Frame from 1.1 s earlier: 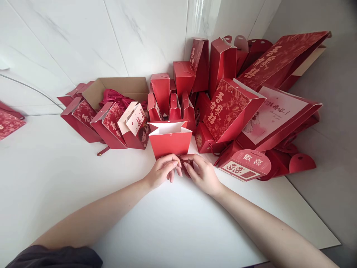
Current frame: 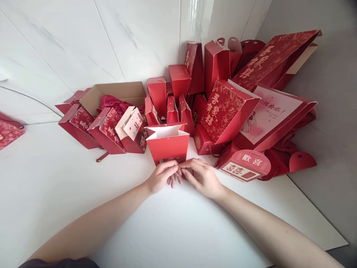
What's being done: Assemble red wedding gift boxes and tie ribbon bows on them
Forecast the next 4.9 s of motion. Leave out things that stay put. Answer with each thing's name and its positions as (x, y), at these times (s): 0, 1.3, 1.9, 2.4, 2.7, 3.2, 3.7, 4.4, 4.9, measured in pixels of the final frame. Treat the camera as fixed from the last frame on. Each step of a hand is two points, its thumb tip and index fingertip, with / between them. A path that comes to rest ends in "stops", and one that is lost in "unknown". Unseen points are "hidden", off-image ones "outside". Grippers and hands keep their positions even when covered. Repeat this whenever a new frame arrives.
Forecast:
small red gift box with window: (167, 144) (167, 144) (167, 144) (167, 144) (167, 144) (167, 144) (167, 144) (167, 144) (164, 152)
small gold fastener: (180, 167) (142, 142) (171, 144) (176, 143) (181, 148) (180, 144) (182, 141) (179, 144) hidden
left hand: (179, 168)/(179, 177) (154, 155)/(166, 138) (167, 147)/(174, 144) (168, 147)/(182, 143) (173, 147)/(188, 146) (177, 142)/(190, 132) (178, 141)/(190, 132) (173, 140)/(183, 136) (130, 166)/(130, 165)
right hand: (184, 174)/(180, 171) (163, 144)/(158, 145) (183, 146)/(178, 147) (185, 142)/(179, 142) (193, 142)/(189, 148) (193, 150)/(186, 150) (199, 143)/(189, 147) (195, 143)/(188, 139) (174, 142)/(168, 128)

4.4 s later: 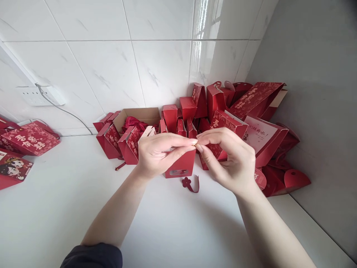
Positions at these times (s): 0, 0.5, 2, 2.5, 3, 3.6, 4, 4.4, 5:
small red gift box with window: (181, 162) (178, 159) (177, 155) (177, 156) (176, 159) (178, 161) stops
small gold fastener: (195, 145) hidden (158, 182) stops
left hand: (189, 146)/(196, 142) (150, 170)/(149, 170) unknown
right hand: (203, 147)/(199, 144) (185, 152)/(181, 141) (191, 158)/(189, 157) (192, 159)/(186, 159) (189, 156)/(185, 157) (185, 155)/(186, 154) (183, 154)/(188, 156) (186, 155)/(188, 156) (186, 149)/(181, 152)

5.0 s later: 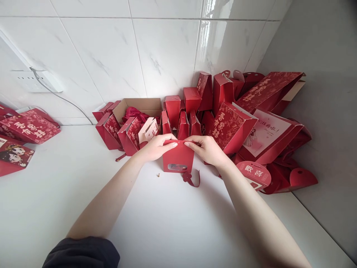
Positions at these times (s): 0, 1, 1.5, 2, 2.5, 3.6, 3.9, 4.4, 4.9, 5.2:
left hand: (179, 143)/(179, 146) (175, 139)/(175, 143) (174, 141)/(173, 139) (178, 145)/(175, 139) (163, 135)/(177, 135) (164, 135)/(176, 144) (165, 135)/(178, 142) (168, 134)/(181, 135) stops
right hand: (187, 142)/(182, 145) (187, 141)/(183, 141) (187, 141)/(181, 136) (187, 139)/(180, 139) (186, 140)/(179, 138) (185, 144)/(180, 141) (184, 144)/(181, 142) (185, 145)/(181, 144) (186, 143)/(183, 146) (187, 143)/(184, 146)

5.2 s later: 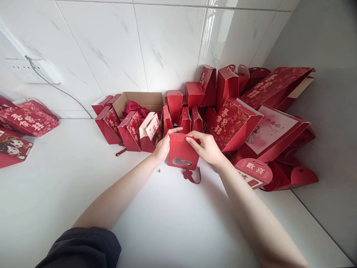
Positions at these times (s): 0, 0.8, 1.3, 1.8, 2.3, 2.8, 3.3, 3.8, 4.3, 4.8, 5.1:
small red gift box with window: (184, 152) (185, 152) (186, 151) (188, 151) (186, 150) (184, 151) (165, 220) (180, 213) (182, 151) stops
left hand: (171, 129)/(182, 129) (171, 130)/(182, 129) (173, 130)/(183, 133) (179, 136)/(182, 135) (176, 132)/(178, 135) (181, 138)/(183, 136) (183, 175)/(183, 173) (194, 152)/(191, 143) (181, 137)/(184, 134) (183, 140)/(188, 134) (184, 141)/(188, 134)
right hand: (188, 138)/(185, 142) (188, 137)/(184, 139) (188, 137)/(187, 139) (189, 137)/(187, 138) (189, 140)/(190, 138) (191, 136)/(187, 137) (195, 178)/(191, 178) (195, 172)/(194, 173) (190, 137)/(188, 138) (192, 133)/(191, 129) (196, 135)/(194, 140)

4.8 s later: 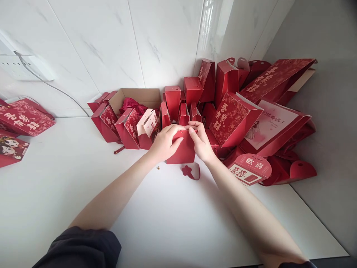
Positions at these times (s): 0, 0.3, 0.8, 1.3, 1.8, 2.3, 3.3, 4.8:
small red gift box with window: (182, 148) (180, 147) (178, 146) (179, 147) (178, 146) (175, 145) (180, 149) (177, 151)
red ribbon strap with flower end: (190, 173) (190, 173) (190, 173) (190, 173) (190, 173) (190, 173) (188, 137) (184, 135)
left hand: (181, 136)/(187, 131) (182, 138)/(186, 131) (164, 125)/(177, 129) (183, 135)/(180, 133) (177, 130)/(178, 134) (173, 128)/(173, 130) (179, 133)/(180, 136) (182, 134)/(181, 137)
right hand: (191, 129)/(190, 125) (195, 131)/(192, 137) (192, 131)/(189, 137) (188, 132)/(189, 138) (189, 130)/(188, 137) (193, 156)/(199, 160) (188, 138)/(190, 136) (174, 150)/(175, 152)

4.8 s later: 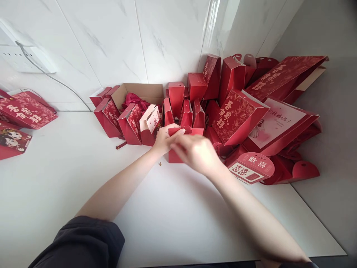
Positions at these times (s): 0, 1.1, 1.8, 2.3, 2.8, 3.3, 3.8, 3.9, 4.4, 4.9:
small red gift box with window: (180, 147) (183, 148) (185, 148) (185, 148) (183, 146) (183, 146) (184, 160) (183, 160) (180, 166) (179, 161)
red ribbon strap with flower end: (187, 131) (189, 138) (192, 139) (193, 138) (192, 136) (191, 132) (194, 137) (196, 136) (185, 143) (180, 135)
small gold fastener: (160, 163) (186, 132) (189, 135) hidden hidden hidden hidden hidden hidden hidden
left hand: (185, 130)/(184, 133) (185, 130)/(184, 133) (188, 132)/(186, 136) (188, 133)/(187, 136) (183, 129)/(181, 131) (184, 130)/(181, 131) (186, 144)/(186, 143) (185, 146)/(185, 145) (182, 150)/(181, 148) (176, 140)/(177, 140)
right hand: (176, 146)/(177, 148) (191, 134)/(191, 133) (193, 137)/(195, 137) (194, 134)/(193, 129) (193, 130)/(201, 135) (199, 130)/(199, 134) (202, 128)/(199, 129) (205, 125)/(202, 127) (186, 143)/(184, 139) (190, 142)/(179, 145)

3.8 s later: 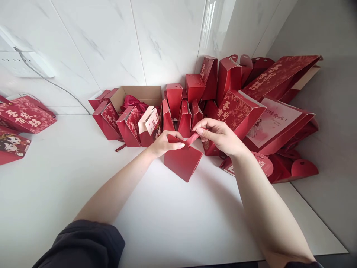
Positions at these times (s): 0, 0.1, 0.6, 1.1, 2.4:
small red gift box with window: (183, 161) (182, 162) (179, 167) (178, 162) (181, 157)
red ribbon strap with flower end: (192, 138) (194, 137) (183, 144) (178, 137) (185, 134)
left hand: (185, 146)/(184, 145) (184, 147)/(184, 146) (181, 151)/(180, 150) (175, 141)/(176, 142) (181, 141)/(177, 140)
right hand: (200, 129)/(197, 130) (203, 127)/(200, 128) (184, 144)/(183, 140) (189, 143)/(177, 147) (188, 136)/(187, 142)

